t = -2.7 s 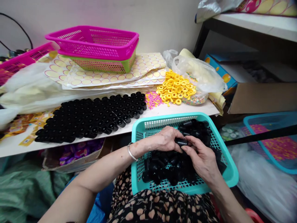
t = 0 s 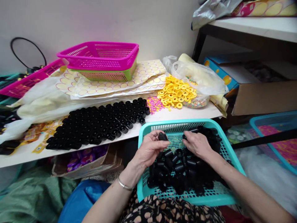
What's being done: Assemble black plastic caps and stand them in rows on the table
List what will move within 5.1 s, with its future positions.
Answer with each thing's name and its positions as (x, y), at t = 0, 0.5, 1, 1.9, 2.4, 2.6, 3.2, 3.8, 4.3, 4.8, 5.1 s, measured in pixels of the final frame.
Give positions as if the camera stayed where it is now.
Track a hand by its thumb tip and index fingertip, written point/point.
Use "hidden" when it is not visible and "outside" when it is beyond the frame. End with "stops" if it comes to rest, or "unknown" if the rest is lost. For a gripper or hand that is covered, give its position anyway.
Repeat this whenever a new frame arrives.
black plastic cap: (162, 137) (166, 139) (163, 141) (163, 138) (162, 139) (162, 138) (157, 146) (163, 139) (170, 145) (144, 157) (133, 133)
black plastic cap: hidden hidden hidden (169, 138) (175, 139) (181, 139) (183, 140) (178, 140) hidden hidden hidden
left hand: (171, 144)/(165, 135) (174, 143)/(171, 137) (169, 143)/(164, 138) (164, 137)/(164, 135) (164, 137)/(164, 135) (163, 136)/(162, 135) (164, 137)/(163, 142) (163, 138)/(165, 135) (170, 145)/(175, 142) (146, 170)/(151, 156) (138, 137)/(137, 132)
right hand: (185, 139)/(184, 137) (181, 147)/(177, 145) (176, 148)/(172, 150) (170, 142)/(167, 141) (176, 143)/(172, 137) (183, 144)/(179, 139) (178, 144)/(181, 139) (179, 145)/(175, 137) (171, 152)/(168, 131) (156, 165)/(147, 139) (168, 140)/(167, 140)

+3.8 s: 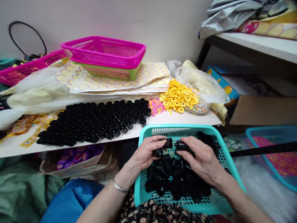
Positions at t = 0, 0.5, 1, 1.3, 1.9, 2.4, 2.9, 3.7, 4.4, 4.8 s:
black plastic cap: (167, 143) (174, 149) (148, 160) (134, 134) (140, 127) (139, 127) (139, 127) (139, 127) (139, 127) hidden
black plastic cap: hidden hidden hidden hidden hidden hidden (156, 158) (164, 159) (129, 135) (138, 130)
black plastic cap: hidden hidden hidden hidden (159, 157) (161, 149) (167, 142) (169, 142) (180, 141) (176, 146)
left hand: (167, 142)/(168, 139) (174, 149)/(178, 147) (150, 174)/(154, 160) (140, 139)/(139, 133) (142, 130)/(141, 133) (143, 140)/(140, 138) (158, 139)/(160, 150) (163, 141)/(165, 151) (138, 134)/(133, 128) (139, 133)/(140, 126)
right hand: (182, 151)/(179, 142) (174, 156)/(173, 135) (159, 169)/(151, 142) (170, 145)/(168, 144) (161, 160)/(160, 159) (161, 155)/(161, 155) (166, 146)/(164, 143) (166, 145)/(167, 140) (176, 145)/(179, 140) (175, 152)/(173, 144)

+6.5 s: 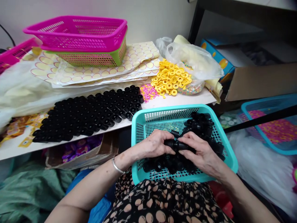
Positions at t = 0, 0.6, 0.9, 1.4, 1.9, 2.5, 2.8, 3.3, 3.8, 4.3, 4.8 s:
black plastic cap: (170, 144) (168, 150) (133, 140) (125, 121) (127, 117) (127, 117) (127, 117) (127, 117) hidden hidden hidden
black plastic cap: hidden hidden hidden hidden hidden (166, 147) (167, 146) (170, 145) (152, 140) (121, 122) (121, 121)
black plastic cap: hidden hidden hidden hidden (175, 127) (180, 142) (179, 144) (176, 144) hidden hidden hidden
left hand: (176, 153)/(174, 149) (174, 172)/(177, 159) (142, 151)/(141, 135) (131, 120)/(125, 117) (144, 140)/(145, 140) (170, 154)/(170, 150) (173, 153)/(173, 151) (175, 152)/(172, 146) (155, 140)/(154, 135) (126, 122)/(123, 121) (146, 150)/(149, 151)
right hand: (182, 150)/(175, 142) (168, 167)/(167, 145) (172, 142)/(173, 130) (185, 135)/(184, 134) (174, 131)/(171, 126) (184, 142)/(181, 134) (181, 148)/(179, 137) (176, 150)/(176, 139) (167, 153)/(165, 135) (165, 145)/(161, 144) (161, 141)/(160, 138)

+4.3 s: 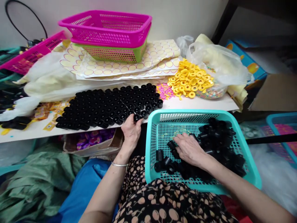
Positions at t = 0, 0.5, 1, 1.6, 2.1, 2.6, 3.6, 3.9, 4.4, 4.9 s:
black plastic cap: hidden hidden (173, 146) (180, 145) (177, 146) (132, 122) hidden hidden hidden hidden
black plastic cap: hidden (177, 139) (206, 146) (199, 146) hidden hidden hidden hidden hidden hidden
black plastic cap: hidden hidden hidden hidden hidden hidden (171, 163) (173, 162) (182, 149) (182, 149)
black plastic cap: hidden hidden hidden hidden hidden hidden (224, 148) (213, 159) (208, 151) (199, 151)
left hand: (142, 118)/(138, 117) (163, 150)/(165, 151) (177, 156)/(180, 151) (189, 157)/(188, 148) (187, 159)/(184, 144) (137, 123)/(133, 119) (164, 162)/(167, 165) (164, 163)/(167, 165) (185, 155)/(185, 147) (190, 159)/(191, 149)
right hand: (178, 148)/(175, 145) (177, 143)/(175, 140) (209, 149)/(208, 144) (199, 152)/(201, 140) (187, 164)/(186, 136) (192, 149)/(192, 142) (223, 152)/(221, 145) (210, 162)/(209, 159) (206, 157)/(203, 145) (200, 156)/(195, 146)

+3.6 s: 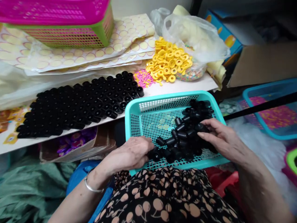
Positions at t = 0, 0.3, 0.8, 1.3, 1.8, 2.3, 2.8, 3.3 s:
teal plastic basket: (174, 131) (174, 131) (174, 131) (174, 131) (174, 131) (174, 131) (174, 131) (171, 137)
black plastic cap: (153, 153) (158, 151) (162, 138) (161, 138) (163, 138) (166, 141) (109, 128) (100, 118)
black plastic cap: (202, 128) (193, 141) (186, 134) (177, 137) (178, 138) (172, 142) hidden hidden
left hand: (146, 154)/(150, 156) (148, 154)/(152, 155) (165, 143)/(164, 135) (168, 146)/(170, 136) (169, 147)/(172, 135) (172, 152)/(174, 139) (116, 132)/(108, 122) (108, 119)/(98, 117)
right hand: (201, 133)/(200, 126) (191, 144)/(190, 141) (184, 140)/(181, 130) (178, 141)/(173, 132) (178, 142)/(171, 132) (170, 150)/(164, 130) unknown

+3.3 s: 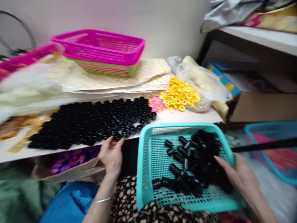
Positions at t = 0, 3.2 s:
left hand: (124, 139)/(115, 136) (136, 136)/(119, 127)
right hand: (220, 159)/(226, 158) (173, 141)/(180, 126)

